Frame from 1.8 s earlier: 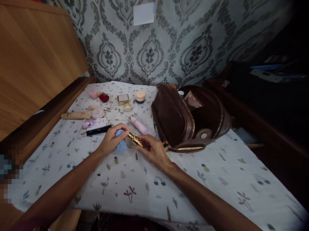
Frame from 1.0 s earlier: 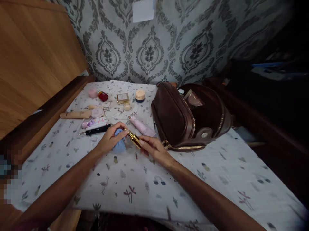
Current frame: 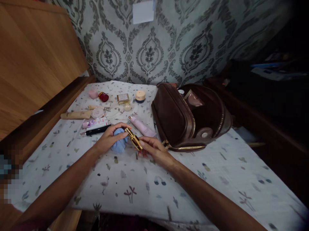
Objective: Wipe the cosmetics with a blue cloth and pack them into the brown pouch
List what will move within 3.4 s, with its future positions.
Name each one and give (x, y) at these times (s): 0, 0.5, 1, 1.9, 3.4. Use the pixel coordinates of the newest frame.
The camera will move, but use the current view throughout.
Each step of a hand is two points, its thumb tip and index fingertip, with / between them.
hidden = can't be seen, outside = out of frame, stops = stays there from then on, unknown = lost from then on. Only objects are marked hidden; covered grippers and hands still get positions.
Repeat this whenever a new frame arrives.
blue cloth: (119, 142) (119, 142) (120, 142) (128, 152) (130, 144)
gold-capped amber bottle: (134, 139) (134, 140) (134, 141) (143, 134) (141, 143)
left hand: (129, 133)/(130, 130) (129, 133)/(129, 129) (129, 134)/(128, 131) (139, 145)/(142, 143) (139, 152)/(140, 139)
right hand: (138, 142)/(132, 144) (137, 143)/(132, 145) (137, 143)/(133, 147) (138, 141)/(137, 130) (140, 143)/(138, 142)

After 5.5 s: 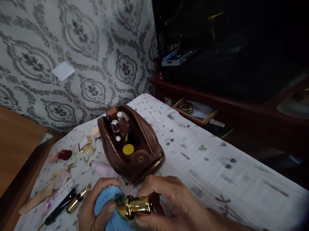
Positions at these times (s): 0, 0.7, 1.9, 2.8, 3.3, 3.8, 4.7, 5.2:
blue cloth: (110, 207) (103, 214) (111, 190) (112, 190) (112, 193) (103, 200) (41, 199) (51, 183)
gold-capped amber bottle: (138, 206) (135, 224) hidden hidden (114, 144) (114, 144) hidden hidden
left hand: (111, 194)/(115, 187) (103, 185)/(108, 185) (117, 181)/(120, 164) (117, 181)/(120, 162) (116, 185)/(118, 163) (109, 189)/(108, 173) (40, 193)/(44, 187) (56, 175)/(56, 171)
right hand: (135, 218)/(145, 216) outside/(140, 227) (119, 144)/(114, 145) (120, 143)/(117, 148) (117, 125)/(116, 135) (135, 143)/(128, 147) (109, 193)/(100, 190) (105, 190)/(97, 182)

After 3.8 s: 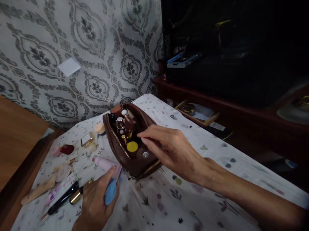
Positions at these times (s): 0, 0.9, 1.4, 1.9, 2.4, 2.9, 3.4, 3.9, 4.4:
blue cloth: (111, 191) (45, 190) (53, 176) (52, 175) (63, 201) (88, 194) (87, 199) (91, 199) (87, 200)
slim beige tube with metallic cap: hidden (55, 169) (65, 164) (65, 160) (86, 184) (96, 185) (92, 193) (97, 195) (98, 190)
left hand: (116, 182)/(115, 166) (45, 184)/(48, 179) (58, 168)/(58, 165) (57, 168)/(57, 168) (70, 195)/(71, 197) (90, 200)/(86, 180) (93, 199)/(89, 202) (95, 202)/(92, 202) (93, 201)/(89, 203)
right hand: (144, 138)/(137, 142) (112, 187)/(104, 184) (108, 184)/(100, 177) (108, 184)/(101, 176) (95, 185)/(98, 173) (85, 193)/(94, 187) (86, 201)/(91, 182) (93, 196)/(94, 180) (101, 194)/(99, 180)

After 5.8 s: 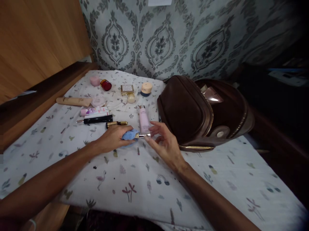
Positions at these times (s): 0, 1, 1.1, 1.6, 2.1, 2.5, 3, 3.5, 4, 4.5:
blue cloth: (129, 135) (134, 139) (132, 137) (127, 134) (136, 134) (198, 139) (229, 128) (212, 126) (216, 127) (212, 127)
slim beige tube with metallic cap: (139, 135) (142, 138) (141, 138) (140, 134) (154, 134) (243, 147) outside outside (242, 75) hidden
left hand: (135, 140)/(131, 138) (137, 141)/(134, 139) (135, 139)/(131, 137) (133, 137)/(127, 137) (141, 133)/(137, 136) (206, 137)/(198, 142) (225, 127)/(237, 118) (204, 125)/(222, 114) (212, 128)/(225, 114) (204, 125)/(222, 114)
right hand: (147, 135)/(148, 125) (142, 139)/(145, 144) (146, 135)/(151, 145) (147, 136)/(146, 132) (171, 133)/(170, 141) outside/(276, 150) outside outside (255, 70)/(250, 63) (201, 83)/(192, 82)

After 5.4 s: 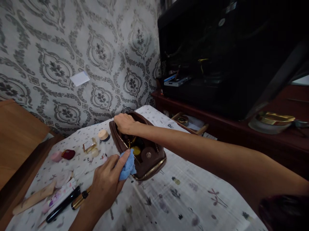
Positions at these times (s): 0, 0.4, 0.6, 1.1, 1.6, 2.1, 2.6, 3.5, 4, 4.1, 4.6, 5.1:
left hand: (120, 167)/(130, 149) (122, 168)/(130, 149) (123, 168)/(130, 150) (126, 167)/(131, 150) (127, 168)/(130, 151) (130, 167)/(131, 150) stops
right hand: (120, 127)/(115, 124) (119, 124)/(116, 122) (120, 124)/(116, 123) (119, 127)/(119, 127) (125, 137)/(123, 138) (126, 138)/(122, 139) (123, 132)/(120, 129) (125, 145)/(121, 145) (119, 132)/(115, 130) (119, 132)/(115, 130) (120, 127)/(119, 131) (121, 127)/(117, 123)

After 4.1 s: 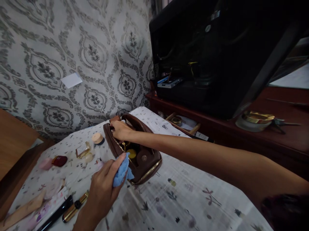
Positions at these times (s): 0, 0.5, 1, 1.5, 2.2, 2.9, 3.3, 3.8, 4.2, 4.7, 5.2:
blue cloth: (123, 171) (122, 170) (121, 171) (101, 179) (83, 191) (80, 196) (83, 197) (84, 196) (78, 159) (83, 154) (75, 166)
square gold-edged case: (83, 150) (83, 150) (83, 150) (83, 150) (83, 150) (83, 150) (83, 150) (83, 150) (83, 150) (87, 160) (93, 172)
left hand: (122, 172)/(125, 154) (123, 171)/(125, 153) (123, 171)/(125, 154) (104, 176)/(102, 162) (85, 188)/(90, 182) (82, 192)/(87, 187) (86, 193)/(90, 186) (87, 192)/(91, 186) (76, 161)/(80, 151) (85, 152)/(83, 147) (79, 163)/(76, 159)
right hand: (113, 136)/(108, 133) (114, 130)/(113, 134) (115, 130)/(111, 126) (125, 153)/(120, 155) (104, 193)/(98, 187) (109, 194)/(99, 188) (107, 200)/(98, 194) (107, 200)/(99, 197) (110, 198)/(99, 195) (110, 196)/(100, 197) (110, 198)/(99, 193)

